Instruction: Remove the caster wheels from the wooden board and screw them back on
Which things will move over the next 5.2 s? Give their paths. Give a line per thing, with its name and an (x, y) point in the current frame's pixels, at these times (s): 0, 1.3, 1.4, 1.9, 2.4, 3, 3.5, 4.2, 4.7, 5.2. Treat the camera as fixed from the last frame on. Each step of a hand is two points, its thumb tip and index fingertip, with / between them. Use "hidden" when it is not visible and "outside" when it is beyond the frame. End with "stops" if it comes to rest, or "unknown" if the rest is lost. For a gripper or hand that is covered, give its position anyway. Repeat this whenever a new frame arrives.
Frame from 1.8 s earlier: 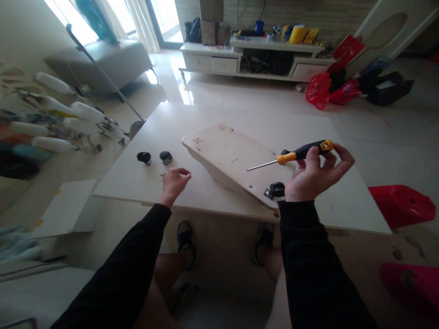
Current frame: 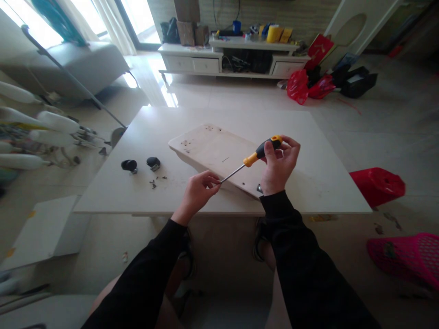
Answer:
yellow and black screwdriver: (254, 158) (291, 154) (290, 155) (285, 155) (282, 156) (279, 157) (275, 157) stops
small dark screw: (219, 183) (255, 181) (255, 183) (257, 184) (258, 185) (257, 186) stops
left hand: (222, 185)/(219, 183) (221, 181)/(224, 178) stops
right hand: (265, 144)/(279, 138) (306, 142)/(327, 126) (302, 142)/(322, 126) (292, 143)/(310, 126) (287, 143)/(303, 127) (284, 143)/(299, 127) (276, 144)/(294, 127) (276, 143)/(288, 131) (285, 141)/(291, 131) unknown

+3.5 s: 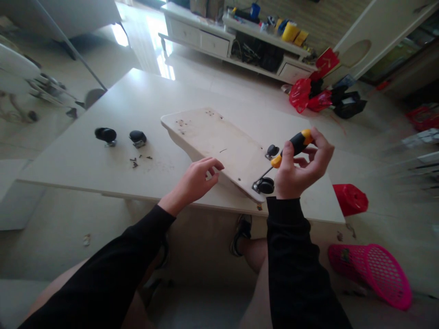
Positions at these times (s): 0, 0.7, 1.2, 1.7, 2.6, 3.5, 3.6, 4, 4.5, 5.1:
right hand: (288, 144)/(311, 129) (288, 142)/(303, 131) (298, 141)/(307, 133) unknown

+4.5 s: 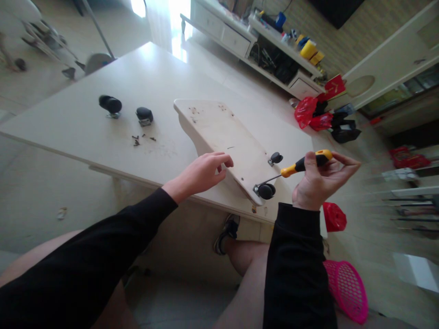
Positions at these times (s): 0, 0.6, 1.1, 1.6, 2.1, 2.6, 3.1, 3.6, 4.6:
yellow and black screwdriver: (296, 168) (293, 166) (296, 168) (318, 161) (257, 203) (240, 197) (266, 205) (245, 190) (252, 186)
pale wooden board with casters: (228, 144) (228, 144) (228, 144) (228, 144) (228, 144) (230, 147) (237, 156) stops
left hand: (221, 172)/(231, 170) (222, 172)/(232, 171) (222, 172)/(232, 171) (215, 164)/(220, 160) (197, 130)/(190, 132) (202, 140)/(198, 139) (211, 160)/(201, 160) (184, 172)/(176, 164) (153, 141)/(154, 143)
right hand: (311, 154)/(333, 157) (307, 155)/(325, 149) (310, 154)/(329, 154) (339, 152)/(364, 153) (254, 178)/(252, 171) (239, 197)/(233, 190) (266, 175)/(263, 171) (260, 160)/(260, 160) (269, 158)/(266, 158)

